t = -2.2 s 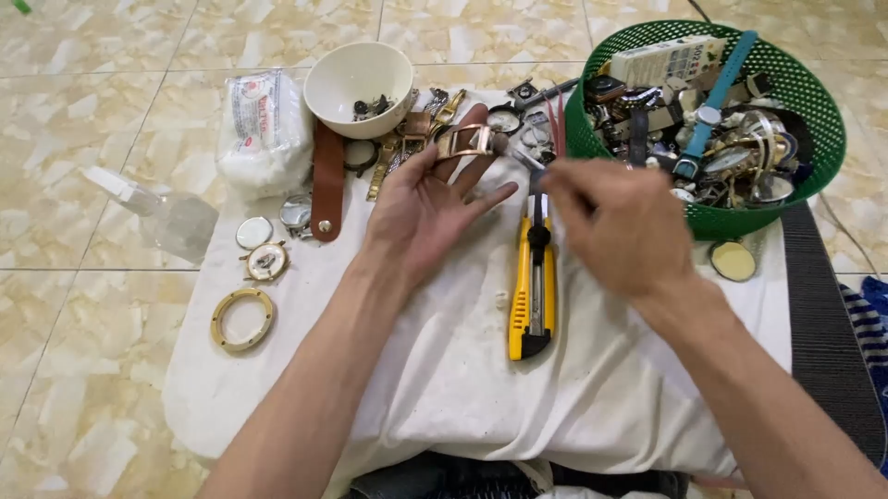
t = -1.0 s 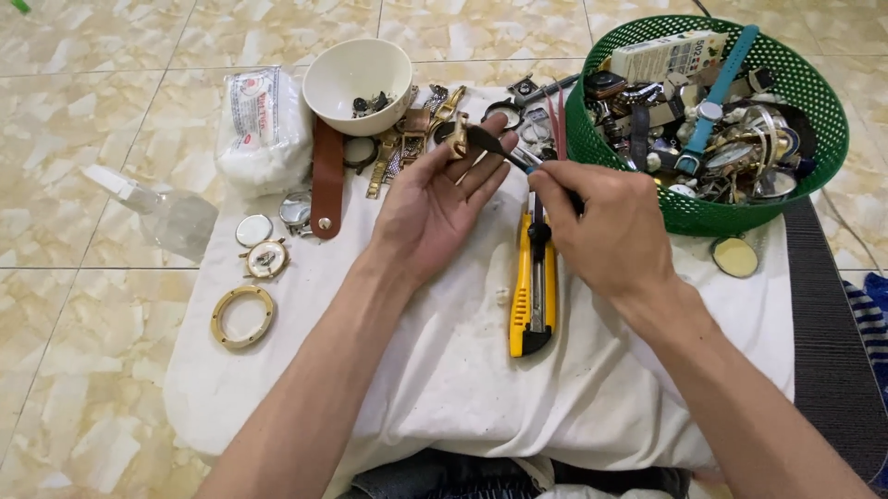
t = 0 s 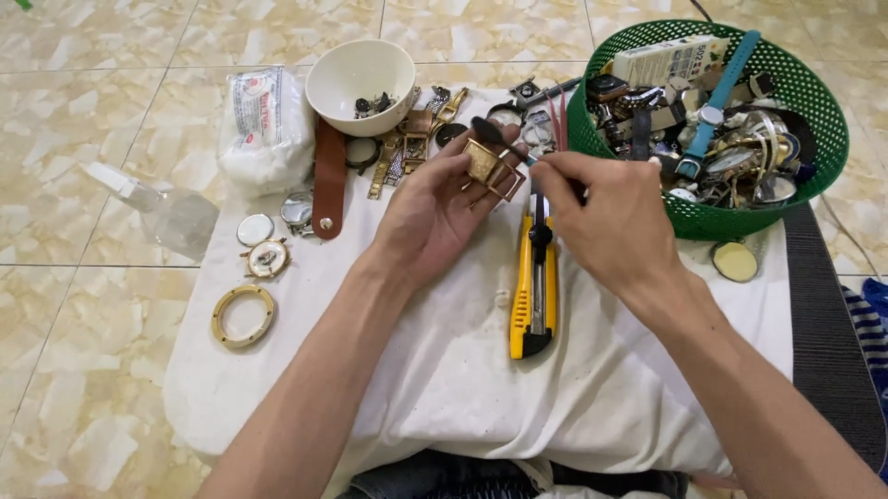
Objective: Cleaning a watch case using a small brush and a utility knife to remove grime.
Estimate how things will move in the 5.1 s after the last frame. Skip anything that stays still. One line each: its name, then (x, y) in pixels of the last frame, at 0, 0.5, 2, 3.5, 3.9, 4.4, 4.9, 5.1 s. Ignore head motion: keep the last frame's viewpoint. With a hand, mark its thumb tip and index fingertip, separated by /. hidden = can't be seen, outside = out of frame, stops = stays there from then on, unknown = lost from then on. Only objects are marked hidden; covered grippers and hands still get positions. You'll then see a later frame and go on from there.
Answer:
rose-gold rectangular hinged watch case: (491, 169) (483, 164) (464, 150) (457, 177) (459, 180) (463, 179) (466, 157) (467, 167)
black and blue toothbrush: (540, 166) (544, 168) (526, 178) (505, 203) (529, 171) (527, 172) (525, 191) (513, 217)
left hand: (463, 156)/(484, 118) (453, 145)/(478, 125) (430, 127)/(459, 119) (394, 124)/(484, 117) (391, 121)/(487, 118) (408, 127)/(493, 119) (393, 122)/(474, 117) (396, 123)/(473, 129)
right hand: (546, 169)/(530, 169) (551, 177)/(536, 177) (533, 180)/(532, 192) (509, 204)/(517, 212) (531, 178)/(549, 189) (533, 179)/(546, 192) (532, 195)/(542, 209) (527, 222)/(544, 237)

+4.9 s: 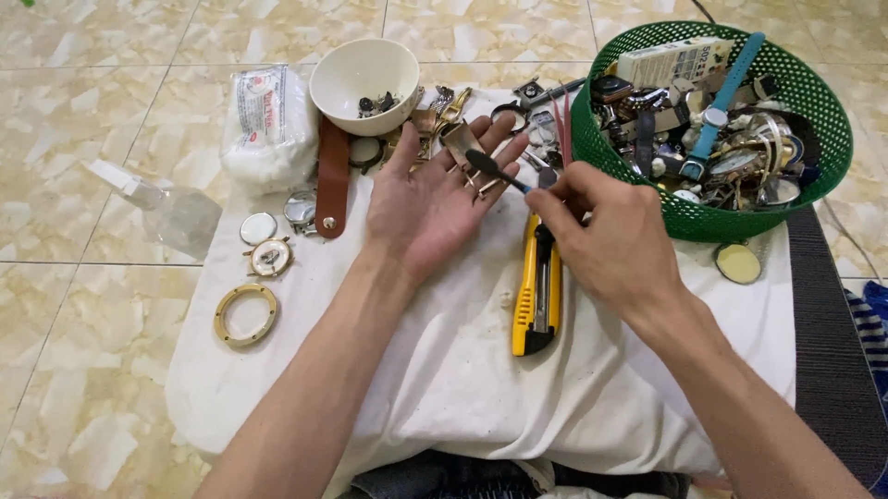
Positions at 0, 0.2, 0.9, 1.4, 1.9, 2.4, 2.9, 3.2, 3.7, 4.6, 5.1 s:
rose-gold rectangular hinged watch case: (470, 157) (472, 167) (473, 165) (466, 176) (467, 179) (480, 183) (489, 184) (485, 182) (477, 168) (455, 182) (452, 181)
black and blue toothbrush: (530, 191) (518, 217) (535, 213) (536, 204) (523, 202) (532, 186) (536, 154) (523, 175) (530, 163) (502, 204) (496, 215)
left hand: (398, 121)/(480, 117) (402, 122)/(478, 129) (399, 121)/(473, 124) (415, 133)/(443, 149) (411, 129)/(438, 151) (445, 163)/(472, 136) (444, 171)/(493, 136) (435, 158)/(497, 132) (427, 127)/(498, 123) (385, 128)/(476, 117) (403, 127)/(471, 122)
right hand: (537, 196)/(547, 210) (532, 222)/(548, 238) (546, 223)/(554, 236) (547, 211)/(556, 227) (525, 207)/(536, 217) (536, 196)/(544, 207) (516, 173)/(516, 184) (523, 198)/(522, 176) (502, 185)/(501, 177) (512, 211)/(505, 219) (504, 222)/(501, 225)

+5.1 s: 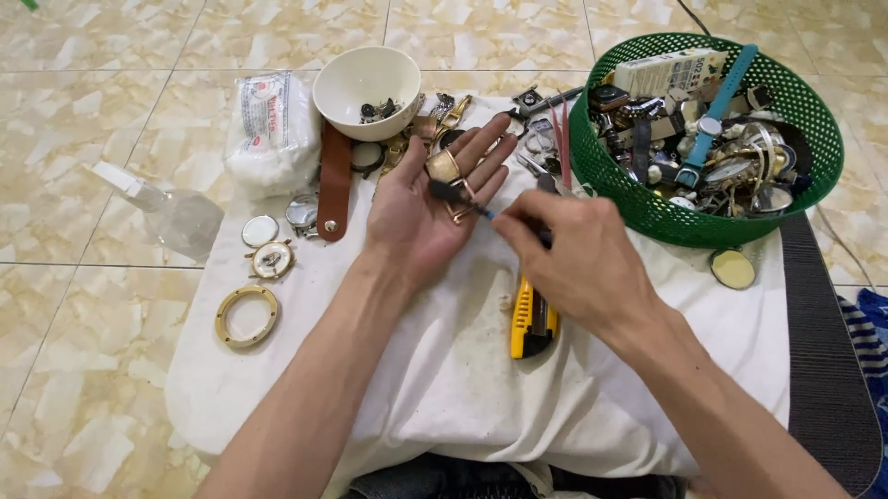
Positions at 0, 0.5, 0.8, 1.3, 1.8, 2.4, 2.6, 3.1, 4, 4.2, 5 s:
black and blue toothbrush: (495, 218) (497, 217) (493, 219) (495, 234) (535, 194) (527, 208) (523, 209) (521, 215) (535, 221) (517, 206) (507, 209)
left hand: (403, 130)/(470, 126) (409, 145)/(459, 122) (407, 140)/(462, 120) (395, 148)/(444, 126) (406, 150)/(444, 133) (416, 153)/(440, 138) (416, 151)/(439, 138) (420, 149)/(448, 143) (413, 150)/(444, 138) (418, 150)/(453, 141) (417, 155)/(452, 144)
right hand: (503, 225)/(500, 228) (499, 227)/(503, 234) (496, 229)/(503, 231) (502, 236)/(504, 241) (539, 198)/(541, 202) (529, 210)/(531, 206) (529, 211)/(531, 209) (528, 217)/(528, 218) (542, 225)/(544, 227) (526, 211)/(525, 215) (514, 217)/(513, 221)

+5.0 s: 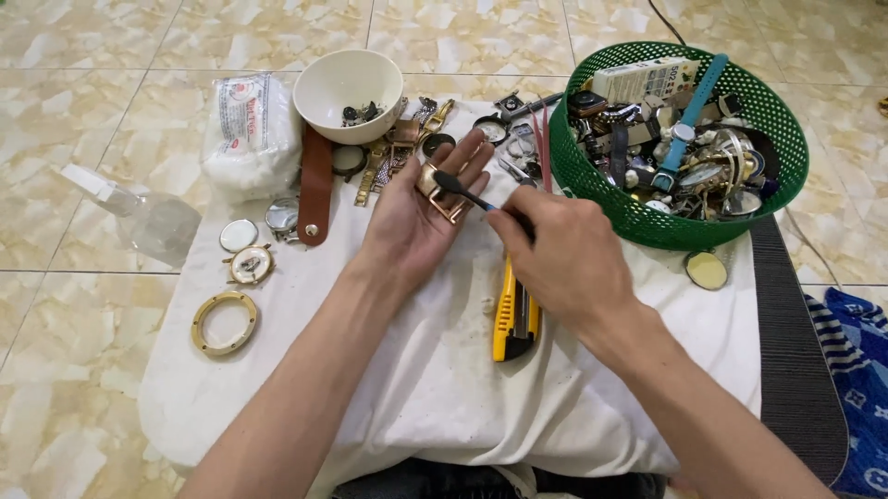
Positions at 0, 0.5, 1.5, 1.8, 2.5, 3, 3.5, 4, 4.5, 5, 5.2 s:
rose-gold rectangular hinged watch case: (440, 191) (438, 190) (440, 193) (438, 195) (462, 191) (459, 187) (447, 190) (460, 197) (460, 197) (453, 191) (450, 190)
black and blue toothbrush: (495, 211) (481, 225) (491, 207) (487, 209) (498, 186) (524, 179) (525, 195) (542, 175) (529, 186) (534, 183) (527, 196)
left hand: (407, 156)/(441, 145) (400, 152)/(439, 143) (422, 156)/(465, 140) (422, 159)/(453, 131) (416, 134)/(487, 128) (414, 137)/(484, 132) (400, 143)/(463, 134) (415, 150)/(480, 149) (416, 152)/(477, 153) (409, 149)/(470, 145) (405, 148)/(465, 144)
right hand: (503, 219)/(502, 223) (485, 235)/(486, 240) (492, 213)/(499, 217) (489, 216)/(492, 211) (507, 195)/(508, 206) (524, 184)/(533, 196) (520, 199)/(532, 205) (552, 181)/(559, 186) (528, 196)/(539, 204) (540, 188)/(546, 202) (526, 203)/(534, 212)

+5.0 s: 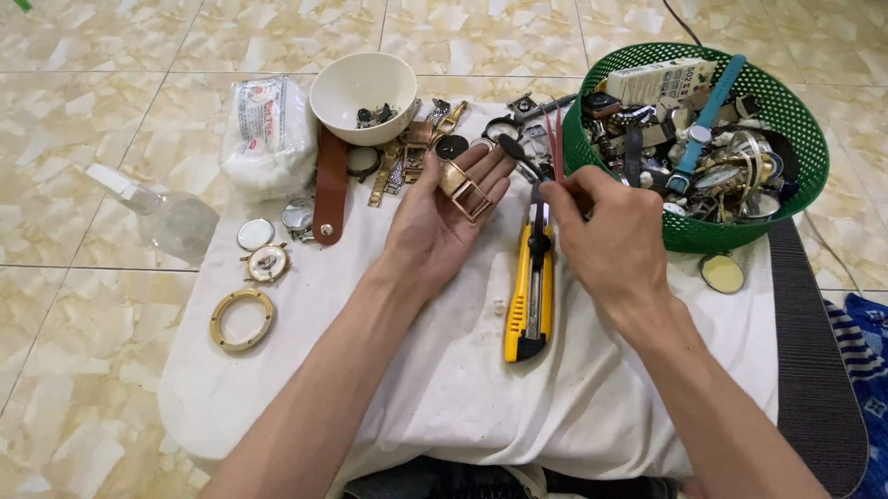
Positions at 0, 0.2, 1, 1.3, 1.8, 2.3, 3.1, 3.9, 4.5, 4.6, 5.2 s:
rose-gold rectangular hinged watch case: (462, 190) (459, 189) (468, 190) (463, 188) (481, 169) (481, 183) (480, 178) (490, 181) (484, 182) (482, 170) (471, 189)
black and blue toothbrush: (544, 182) (537, 195) (534, 187) (526, 190) (544, 181) (541, 184) (537, 188) (533, 188) (522, 199) (535, 190) (512, 228)
left hand: (419, 148)/(480, 144) (415, 147)/(475, 143) (481, 168)/(493, 153) (473, 168)/(483, 176) (474, 163)/(483, 149) (474, 158)/(475, 162) (444, 149)/(477, 161) (471, 168)/(487, 158) (465, 163)/(474, 147) (463, 162)/(473, 147) (440, 138)/(488, 127)
right hand: (551, 186)/(556, 201) (536, 202)/(544, 211) (538, 197)/(541, 202) (530, 193)/(529, 202) (552, 189)/(549, 201) (544, 191)/(542, 202) (541, 195)/(540, 204) (532, 195)/(541, 205) (529, 205)/(530, 215) (539, 203)/(544, 213) (511, 203)/(494, 226)

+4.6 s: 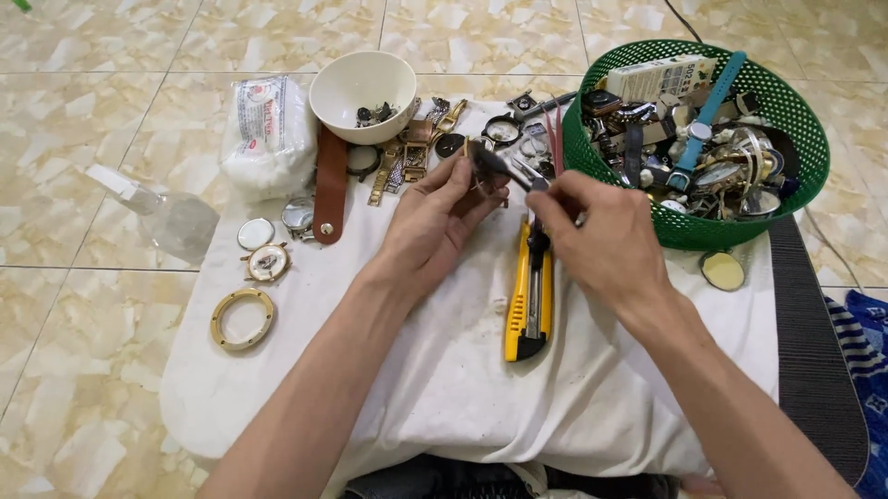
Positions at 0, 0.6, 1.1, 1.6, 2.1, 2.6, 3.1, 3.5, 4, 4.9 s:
rose-gold rectangular hinged watch case: (481, 169) (470, 188) (478, 183) (463, 183) (469, 181) (460, 184) (441, 179) (445, 195) (467, 202) (462, 202)
black and blue toothbrush: (534, 189) (512, 227) (521, 230) (521, 193) (520, 211) (529, 200) (515, 207) (502, 231) (511, 221) (515, 216)
left hand: (462, 161)/(472, 146) (438, 138)/(486, 126) (460, 148)/(491, 132) (425, 137)/(468, 134) (414, 142)/(473, 147) (449, 159)/(472, 144) (431, 161)/(445, 155) (431, 148)/(494, 157) (452, 156)/(493, 142) (434, 155)/(472, 143)
right hand: (538, 201)/(544, 212) (510, 202)/(493, 225) (517, 194)/(528, 235) (519, 198)/(516, 219) (529, 217)/(532, 222) (538, 205)/(538, 206) (518, 215)/(519, 211) (509, 237)/(503, 235) (516, 225)/(512, 217) (523, 223)/(523, 226)

